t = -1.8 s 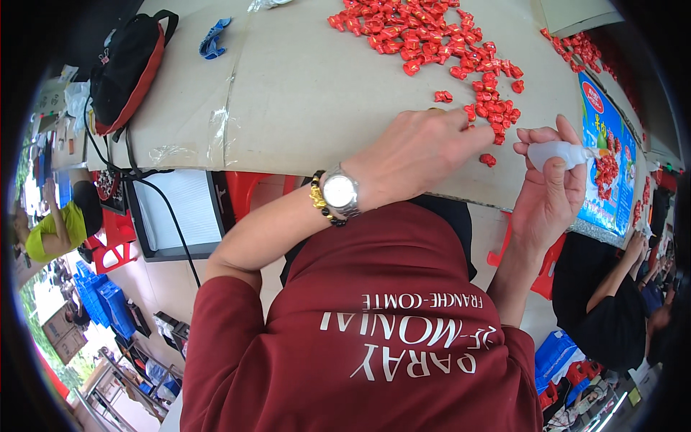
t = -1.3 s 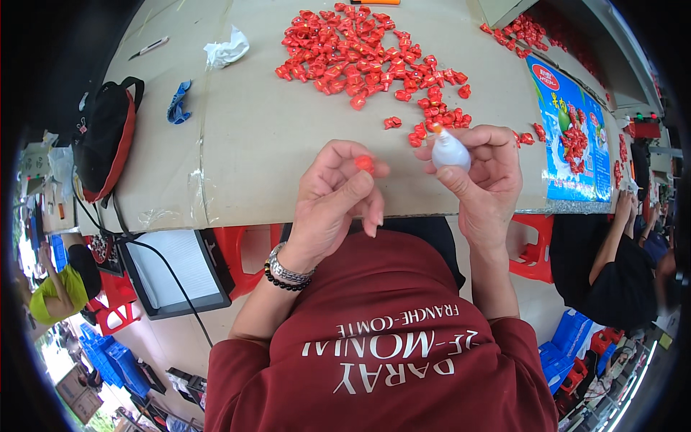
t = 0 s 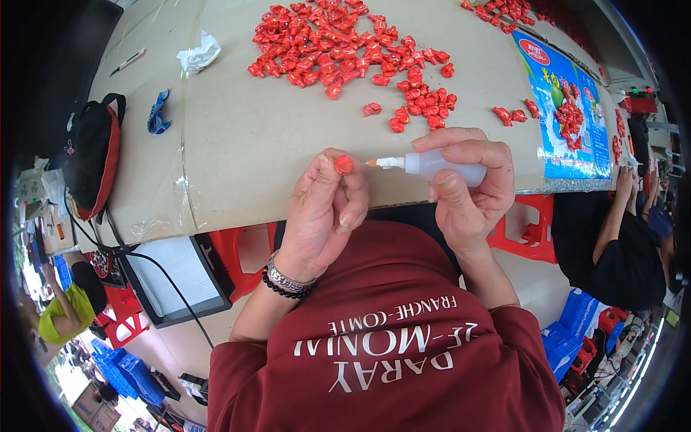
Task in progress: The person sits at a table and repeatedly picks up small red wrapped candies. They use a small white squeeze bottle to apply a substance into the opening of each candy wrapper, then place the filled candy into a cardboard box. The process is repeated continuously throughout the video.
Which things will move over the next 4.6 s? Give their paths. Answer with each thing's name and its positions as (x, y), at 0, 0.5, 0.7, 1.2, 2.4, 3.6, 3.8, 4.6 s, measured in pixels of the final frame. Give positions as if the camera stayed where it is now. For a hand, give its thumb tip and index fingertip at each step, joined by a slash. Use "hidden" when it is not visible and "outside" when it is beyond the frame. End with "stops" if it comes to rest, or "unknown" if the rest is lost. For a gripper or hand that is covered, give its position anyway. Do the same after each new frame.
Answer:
small white squeeze bottle: (444, 167) (430, 176) (428, 175) (431, 176) (429, 178) (438, 175) (433, 176) (429, 178)
left hand: (325, 155)/(350, 167) (328, 157)/(351, 175) (331, 158)/(354, 175) (326, 158)/(353, 172) (330, 157)/(352, 159) (334, 163)/(342, 146) (336, 161)/(342, 145) (338, 167)/(324, 150)
right hand: (437, 172)/(454, 152) (414, 186)/(431, 165) (410, 184)/(428, 164) (414, 185)/(433, 171) (408, 184)/(423, 178) (423, 186)/(447, 171) (417, 184)/(437, 173) (412, 191)/(435, 180)

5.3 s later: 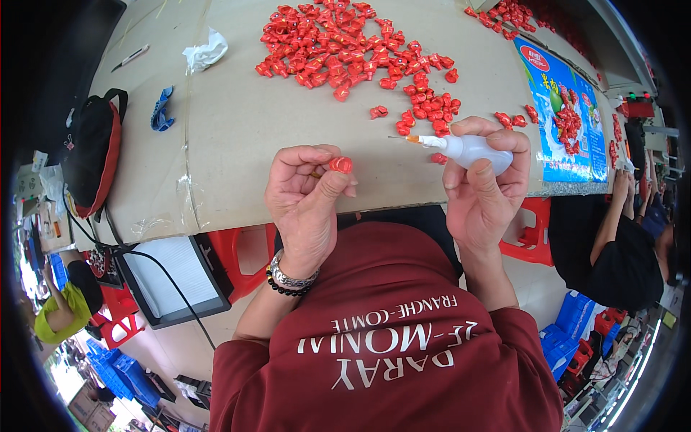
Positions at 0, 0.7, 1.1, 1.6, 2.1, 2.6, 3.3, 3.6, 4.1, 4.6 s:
small white squeeze bottle: (475, 152) (440, 186) (439, 186) (441, 185) (434, 186) (432, 188) (490, 143) (481, 116) (401, 113) (421, 111)
tapered red candy-like piece: (340, 165) (340, 170) (338, 168) (338, 168) (339, 168) (336, 169) (333, 161) (319, 155) (321, 164) (323, 158)
small round red candy-like piece: (379, 112) (379, 112) (379, 112) (379, 112) (379, 112) (379, 112) (379, 112) (379, 112) (377, 113) (373, 127)
left hand: (342, 171)/(322, 154) (343, 174)/(320, 160) (341, 174)/(320, 158) (341, 173)/(319, 157) (342, 175)/(321, 157) (340, 175)/(319, 156) (328, 166)/(320, 151) (308, 156)/(324, 148) (296, 162)/(318, 161) (297, 156)/(324, 155)
right hand: (481, 165)/(495, 138) (424, 200)/(448, 180) (426, 201)/(450, 180) (426, 202)/(451, 178) (415, 201)/(440, 181) (415, 201)/(440, 184) (479, 155)/(503, 122) (460, 120)/(472, 99) (387, 117)/(385, 100) (379, 116)/(380, 103)

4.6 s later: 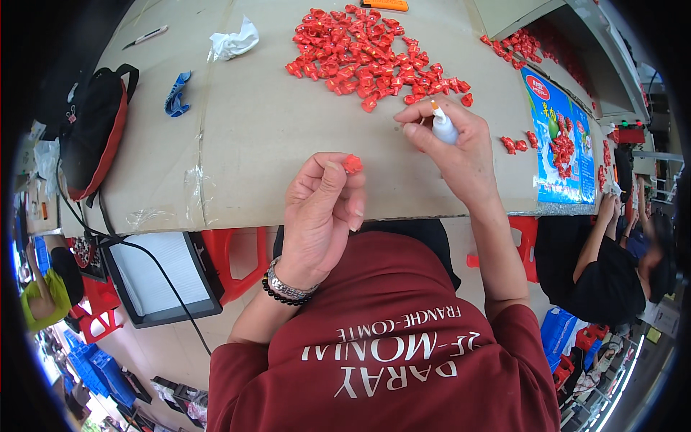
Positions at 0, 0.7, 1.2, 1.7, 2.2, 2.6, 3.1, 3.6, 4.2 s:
small white squeeze bottle: (445, 130) (444, 155) (441, 174) (438, 177) (442, 190) (458, 181) (449, 190) (449, 194) (452, 202)
tapered red candy-like piece: (352, 164) (372, 171) (381, 180) (387, 187) (394, 189) (393, 180) (398, 179) (406, 183) (412, 185)
small round red candy-like piece: (400, 140) (396, 165) (390, 176) (392, 183) (398, 186) (403, 178) (406, 179) (407, 184) (412, 187)
left hand: (328, 159)/(352, 161) (348, 168)/(364, 166) (364, 176)/(372, 178) (371, 179)/(373, 183) (381, 185)/(380, 185) (384, 187)/(372, 175) (388, 188)/(378, 168) (386, 190)/(389, 182) (388, 193)/(393, 182)
right hand: (405, 130)/(407, 118) (396, 165)/(405, 146) (398, 173)/(399, 161) (389, 189)/(413, 176) (393, 190)/(414, 184) (413, 180)/(424, 162) (409, 180)/(415, 173) (407, 191)/(416, 180) (409, 193)/(419, 181)

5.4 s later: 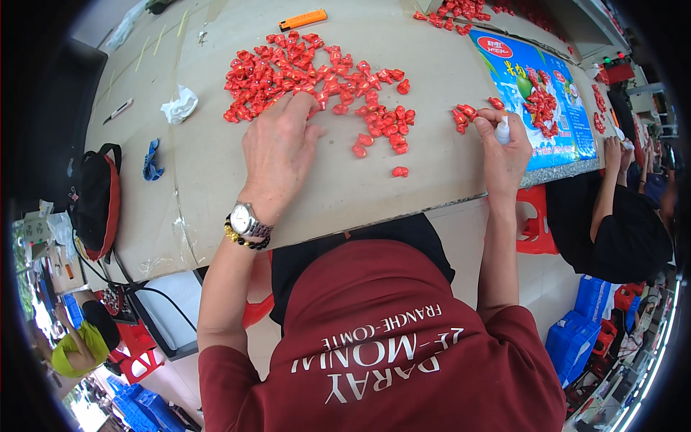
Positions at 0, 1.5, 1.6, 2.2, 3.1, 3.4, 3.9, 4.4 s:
small white squeeze bottle: (502, 132) (393, 161) (395, 161) (395, 187) (380, 190) stops
tapered red candy-like piece: (471, 116) (458, 121) stops
left hand: (317, 127)/(309, 110) (296, 173)/(319, 166) (297, 175)/(320, 165) (299, 189)/(315, 176) (303, 188)/(318, 179) (302, 185)/(315, 174) (303, 190)/(312, 176) (297, 186)/(310, 173)
right hand: (479, 118)/(485, 115) (376, 176)/(381, 141) (379, 178)/(386, 142) (388, 199)/(398, 184) (382, 200)/(382, 191) (381, 199)/(387, 191) (377, 202)/(386, 190) (375, 208)/(385, 193)

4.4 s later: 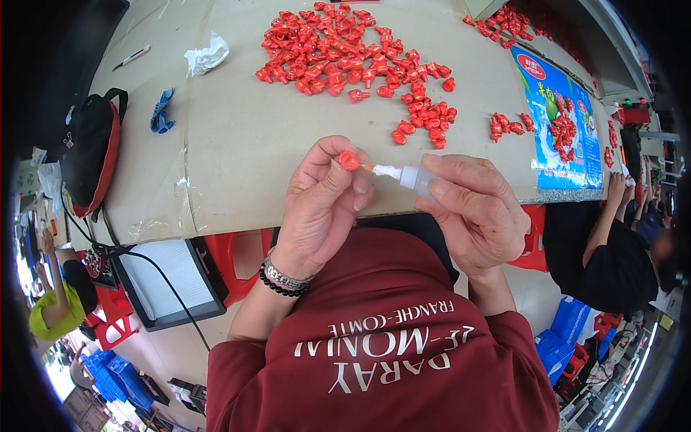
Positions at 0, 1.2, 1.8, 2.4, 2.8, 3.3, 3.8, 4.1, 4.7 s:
small white squeeze bottle: (428, 184) (426, 182) (489, 141) (419, 144) (434, 139) (438, 153) (429, 162) (423, 168) (410, 130)
tapered red candy-like piece: (348, 160) (337, 161) (329, 156) (331, 173) (334, 175) (362, 179) (367, 182) (367, 184) (349, 155)
small round red candy-like piece: (398, 137) (398, 137) (398, 137) (398, 136) (392, 151) (387, 174) (376, 180) (373, 180) (361, 154)
left hand: (339, 161)/(351, 150) (336, 162)/(333, 147) (324, 158)/(328, 145) (321, 176)/(332, 167) (327, 179)/(336, 166) (354, 182)/(359, 172) (364, 186)/(365, 177) (362, 189)/(362, 180) (349, 158)/(346, 147)
right hand: (419, 198)/(440, 185) (420, 191)/(437, 183) (464, 150)/(484, 111) (407, 145)/(410, 130) (401, 154)/(403, 140) (393, 172)/(397, 160) (377, 183)/(387, 169) (371, 186)/(389, 176) (358, 148)/(367, 136)

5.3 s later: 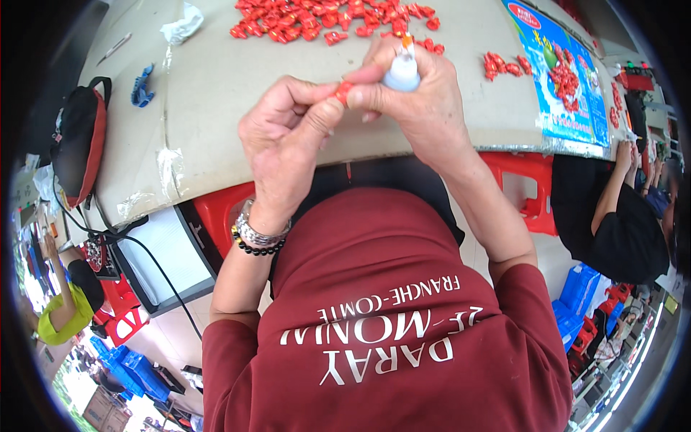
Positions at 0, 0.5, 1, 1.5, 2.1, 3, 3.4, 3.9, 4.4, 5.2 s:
small white squeeze bottle: (403, 75) (392, 79) (394, 92) (391, 97) (394, 108) (396, 104) (393, 107) (393, 109) (390, 108) (397, 92)
tapered red candy-like piece: (338, 96) (332, 98) (327, 100) (330, 107) (335, 110) (342, 115) stops
small round red candy-like piece: (345, 89) (334, 86) (329, 89) (332, 95) (334, 99) (342, 105) (342, 106) (342, 107) (339, 104) (346, 98)
left hand: (336, 99)/(334, 94) (328, 103)/(329, 93) (304, 91)/(320, 107) (310, 93)/(322, 114) (316, 101)/(324, 116) (327, 117)/(328, 123) (329, 116)/(329, 124) (329, 116)/(328, 123) (327, 115)/(327, 122) (320, 104)/(336, 116)
right hand: (347, 91)/(358, 83) (342, 95)/(350, 88) (340, 108)/(352, 90) (340, 116)/(351, 101) (342, 122)/(353, 102) (350, 122)/(357, 106) (350, 124)/(356, 110) (349, 127)/(357, 111) (346, 126)/(356, 109) (351, 110)/(356, 101)

